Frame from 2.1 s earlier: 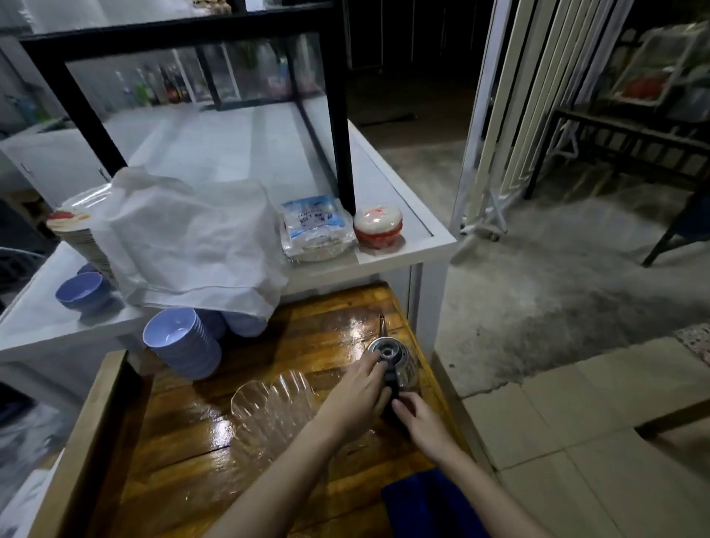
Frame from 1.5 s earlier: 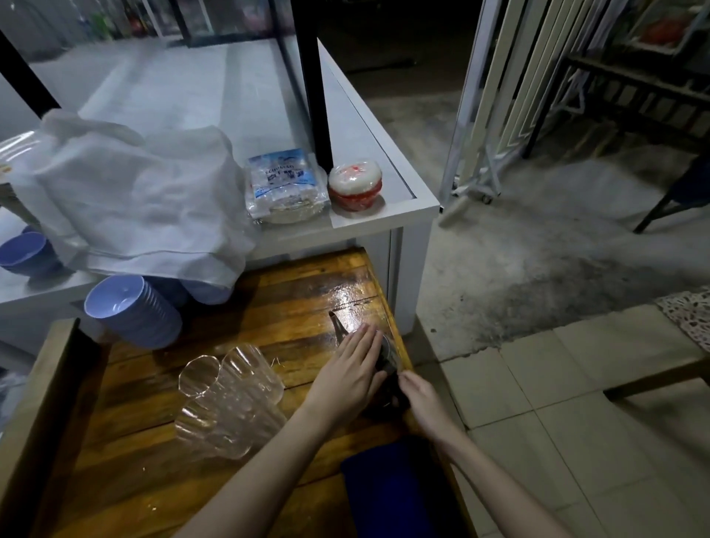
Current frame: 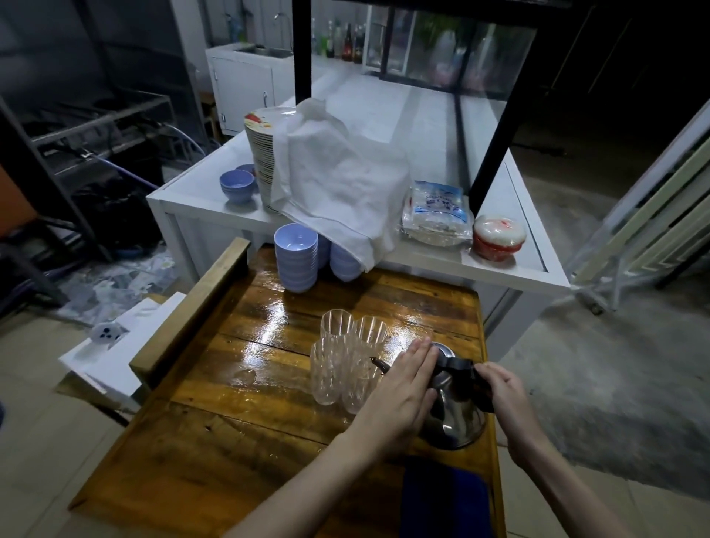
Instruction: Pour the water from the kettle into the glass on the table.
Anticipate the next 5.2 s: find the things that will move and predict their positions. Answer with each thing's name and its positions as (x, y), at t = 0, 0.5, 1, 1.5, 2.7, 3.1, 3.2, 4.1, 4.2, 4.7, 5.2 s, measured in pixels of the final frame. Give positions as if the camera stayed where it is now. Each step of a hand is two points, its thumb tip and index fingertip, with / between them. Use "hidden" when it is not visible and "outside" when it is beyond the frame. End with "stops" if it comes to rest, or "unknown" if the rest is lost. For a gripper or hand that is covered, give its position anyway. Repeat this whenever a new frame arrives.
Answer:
steel kettle with black handle: (450, 402) (461, 403) (462, 396) (461, 392) (473, 388) (475, 387) (476, 387) (467, 396) (467, 395) (453, 367) (439, 354)
left hand: (435, 385)/(435, 342) (440, 387)/(437, 342) (439, 381)/(435, 337) (437, 377)/(432, 335) (442, 379)/(435, 336) (443, 377)/(435, 333) (444, 375)/(436, 332) (449, 376)/(447, 336) (449, 376)/(446, 335) (428, 355)/(423, 312) (408, 346)/(398, 305)
right hand: (476, 363)/(459, 378) (480, 358)/(466, 374) (480, 349)/(465, 366) (476, 345)/(463, 363) (483, 337)/(481, 366) (483, 333)/(479, 363) (483, 333)/(479, 360) (491, 351)/(476, 368) (491, 350)/(476, 366) (471, 319)/(460, 341) (446, 302)/(442, 326)

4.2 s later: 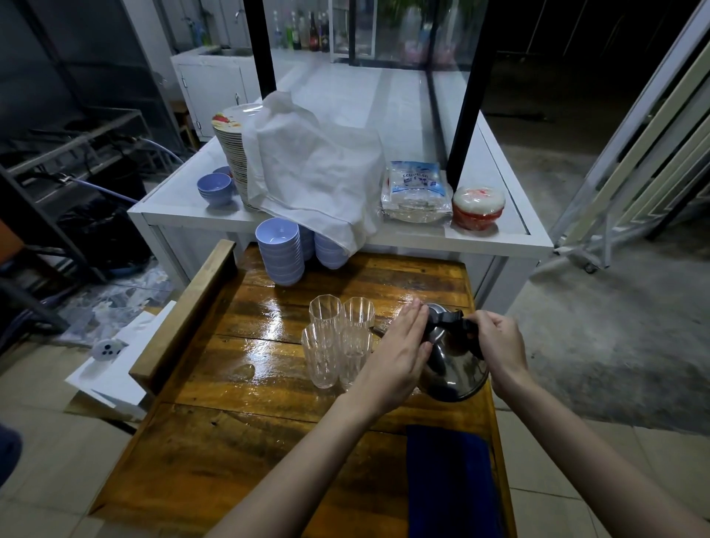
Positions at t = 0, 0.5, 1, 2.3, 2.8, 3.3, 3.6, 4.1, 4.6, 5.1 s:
steel kettle with black handle: (450, 356) (433, 331) (419, 321) (410, 317) (413, 316) (410, 315) (411, 314) (416, 312) (417, 317) (441, 322)
left hand: (430, 339)/(424, 302) (407, 322)/(399, 283) (388, 316)/(375, 280) (381, 317)/(365, 281) (381, 318)/(365, 281) (378, 316)/(363, 280) (378, 317)/(363, 280) (384, 315)/(367, 278) (387, 312)/(374, 275) (420, 298)/(418, 267)
right hand: (470, 311)/(457, 328) (446, 283)/(439, 306) (421, 271)/(420, 295) (408, 267)/(410, 293) (408, 266)/(409, 291) (406, 265)/(407, 290) (407, 265)/(406, 290) (411, 261)/(414, 285) (419, 267)/(421, 290) (463, 277)/(454, 288)

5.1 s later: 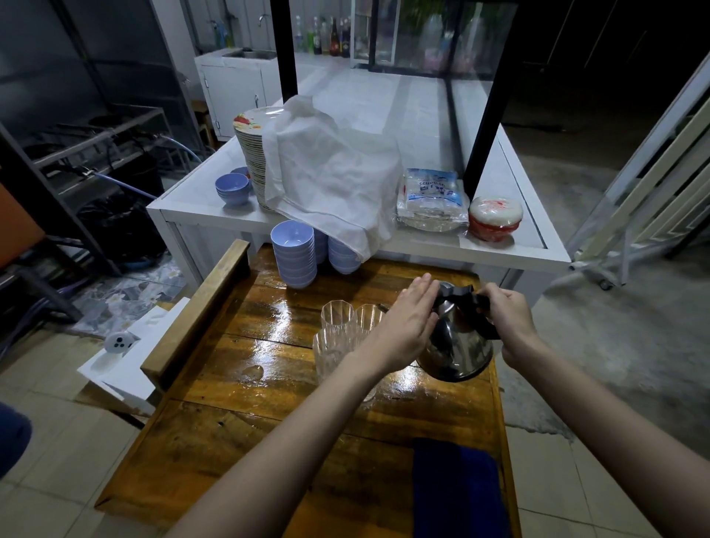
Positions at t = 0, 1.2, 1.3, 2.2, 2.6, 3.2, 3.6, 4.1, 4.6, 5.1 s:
steel kettle with black handle: (456, 335) (460, 305) (460, 302) (454, 298) (453, 298) (452, 294) (449, 291) (453, 290) (458, 295) (447, 299)
left hand: (436, 311)/(434, 278) (432, 299)/(417, 267) (431, 298)/(417, 266) (425, 298)/(408, 267) (424, 297)/(407, 266) (423, 293)/(406, 262) (422, 293)/(402, 261) (425, 289)/(408, 257) (427, 291)/(414, 259) (418, 281)/(411, 249)
right hand: (480, 290)/(471, 302) (458, 256)/(459, 279) (453, 255)/(458, 276) (441, 251)/(445, 267) (440, 250)/(443, 265) (438, 246)/(440, 260) (435, 244)/(437, 258) (442, 240)/(441, 255) (452, 247)/(452, 266) (456, 250)/(458, 273)

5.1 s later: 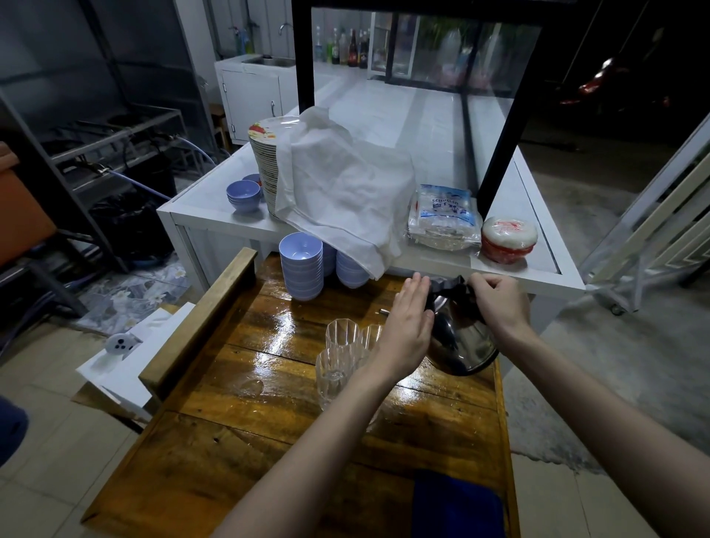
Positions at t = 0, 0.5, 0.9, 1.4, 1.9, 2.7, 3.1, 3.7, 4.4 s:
steel kettle with black handle: (459, 329) (428, 310) (419, 306) (412, 299) (406, 298) (401, 297) (398, 299) stops
left hand: (429, 308)/(424, 274) (395, 308)/(381, 274) (387, 311)/(368, 277) (384, 308)/(361, 274) (378, 308)/(353, 277) (373, 311)/(348, 281) stops
right hand: (470, 278)/(472, 302) (420, 258)/(422, 279) (403, 255)/(409, 275) (393, 252)/(406, 272) (383, 249)/(397, 269) (377, 253)/(391, 269) stops

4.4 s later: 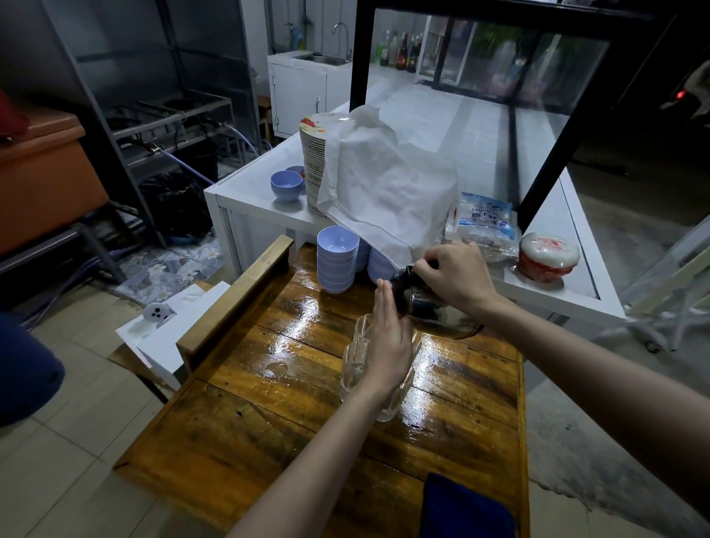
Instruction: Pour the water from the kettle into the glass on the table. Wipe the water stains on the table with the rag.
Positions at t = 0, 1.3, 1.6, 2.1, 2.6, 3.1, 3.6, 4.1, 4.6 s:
steel kettle with black handle: (436, 305) (490, 400) (496, 398) (496, 402) (486, 394) stops
blue rag: (465, 510) (465, 510) (465, 510) (465, 510) (465, 510) outside outside (424, 533) (376, 491)
left hand: (408, 314)/(385, 281) (491, 382)/(499, 350) (500, 384)/(511, 352) (506, 394)/(519, 365) (450, 467)/(461, 434) (326, 534)/(333, 490) (243, 488)/(233, 444) (244, 459)/(233, 414) (243, 459)/(234, 414)
right hand: (418, 257)/(429, 274) (525, 380)/(511, 386) (531, 384)/(516, 383) (538, 401)/(521, 399) (511, 477)/(511, 469) outside/(469, 517) (411, 527)/(447, 501) (401, 490)/(441, 472) (365, 465)/(384, 437)

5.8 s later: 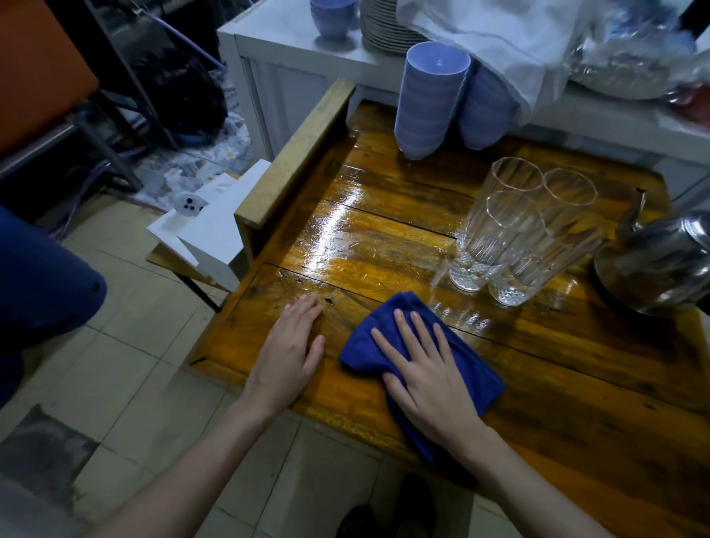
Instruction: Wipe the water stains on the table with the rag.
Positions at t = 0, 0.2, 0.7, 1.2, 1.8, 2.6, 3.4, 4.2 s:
blue rag: (422, 372) (465, 404) (464, 385) (339, 322) (335, 260) (402, 256) (394, 349) (401, 309)
left hand: (324, 334)/(322, 303) (307, 321)/(300, 288) (289, 304)/(267, 272) (272, 300)/(266, 275) (271, 300)/(267, 273) (272, 300)/(268, 275) (287, 306)/(268, 274) (295, 310)/(267, 277)
right hand: (384, 370)/(379, 327) (427, 407)/(420, 358) (413, 398)/(413, 342) (310, 354)/(292, 310) (298, 267)/(302, 234) (372, 246)/(398, 222) (352, 352)/(365, 309) (366, 296)/(398, 267)

